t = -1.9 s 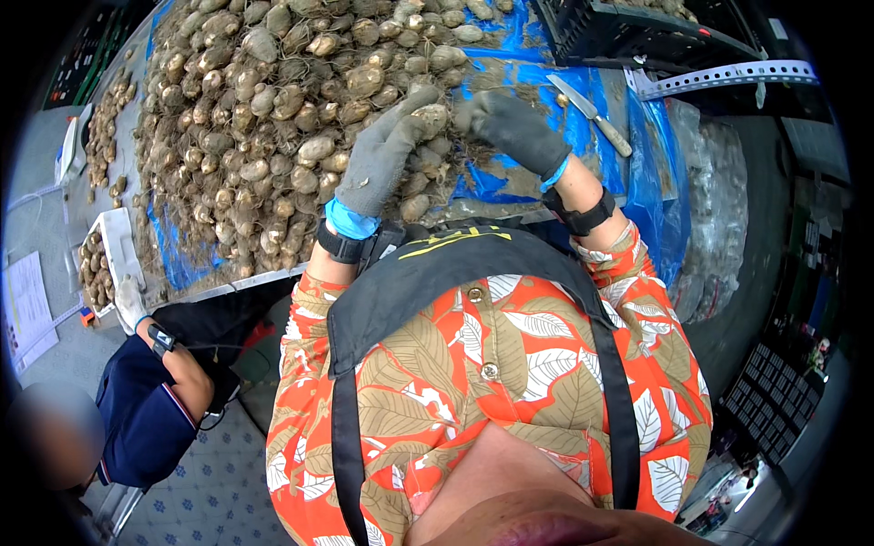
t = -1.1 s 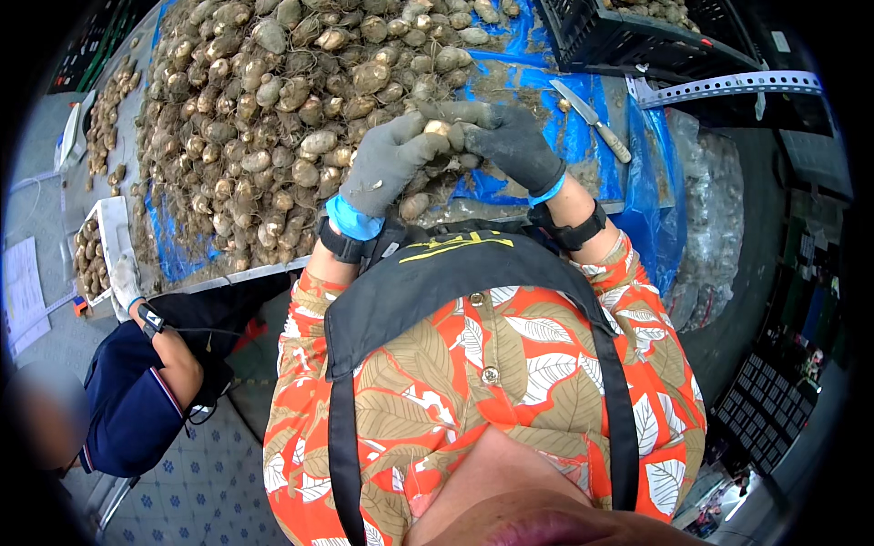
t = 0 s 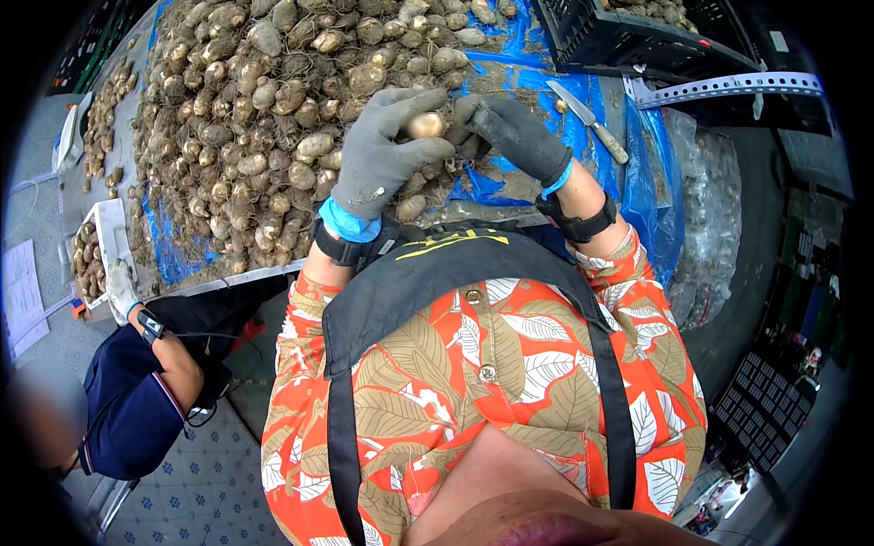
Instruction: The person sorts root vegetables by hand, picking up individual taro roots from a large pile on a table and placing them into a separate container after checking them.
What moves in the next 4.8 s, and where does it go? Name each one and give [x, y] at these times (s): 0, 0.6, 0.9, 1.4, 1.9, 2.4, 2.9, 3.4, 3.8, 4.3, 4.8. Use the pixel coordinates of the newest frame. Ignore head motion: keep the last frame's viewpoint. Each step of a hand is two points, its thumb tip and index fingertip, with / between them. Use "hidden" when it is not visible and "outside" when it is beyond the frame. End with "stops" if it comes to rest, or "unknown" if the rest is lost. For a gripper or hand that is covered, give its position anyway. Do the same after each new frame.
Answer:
oval taro root with a pale tip: [426, 126] [434, 116] [446, 118] [445, 114] [423, 95] [418, 98] [429, 109] [433, 105] [426, 100] stops
left hand: [448, 151]/[439, 96] [423, 107]/[430, 93] [386, 97]/[400, 106] [427, 126]/[439, 98] [436, 115]/[432, 85] [437, 119]/[416, 83] [430, 119]/[427, 86] [430, 119]/[425, 82] [424, 119]/[425, 77] [425, 121]/[426, 78] [425, 122]/[427, 84]
right hand: [462, 130]/[454, 128] [431, 153]/[435, 117] [445, 149]/[440, 105] [452, 139]/[438, 84] [468, 135]/[460, 133] [462, 131]/[453, 137] [463, 117]/[451, 106] [452, 111]/[446, 93] [470, 94]/[462, 96] [463, 108]/[459, 105] [473, 101]/[462, 87]

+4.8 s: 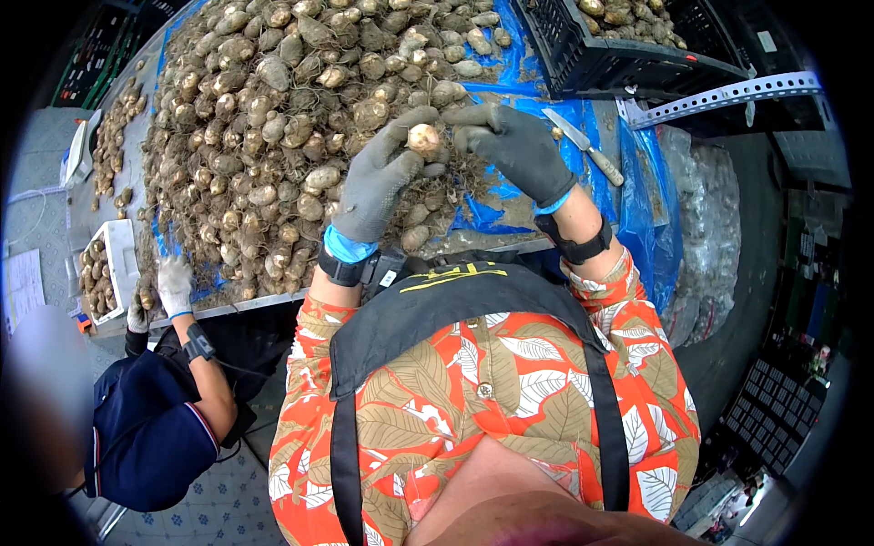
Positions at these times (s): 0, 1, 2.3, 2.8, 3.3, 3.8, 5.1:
oval taro root with a pale tip: [423, 139] [412, 139] [425, 149] [406, 150] [353, 174] [354, 186] hidden
left hand: [426, 158]/[427, 119] [424, 164]/[412, 122] [439, 173]/[427, 123] [420, 155]/[415, 124] [337, 135]/[366, 141] [353, 146]/[364, 129] [417, 164]/[419, 144]
right hand: [470, 136]/[460, 121] [461, 155]/[459, 155] [448, 158]/[431, 152] [425, 169]/[428, 176] [457, 106]/[462, 86] [477, 76]/[478, 68] [434, 163]/[424, 139]

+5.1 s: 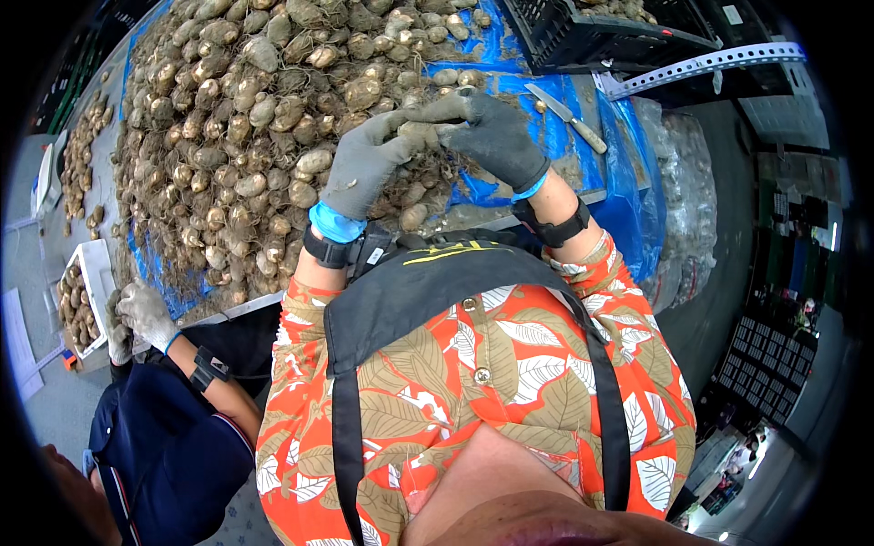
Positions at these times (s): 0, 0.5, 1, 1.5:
muddy taro root with a white end: [421, 135] [432, 151] [426, 151] [423, 146]
left hand: [419, 137]/[416, 118] [414, 136]/[437, 138] [415, 134]/[440, 136] [418, 138]/[436, 117]
right hand: [440, 133]/[426, 111] [449, 126]/[436, 119] [467, 100]/[455, 96] [477, 96]/[463, 94]

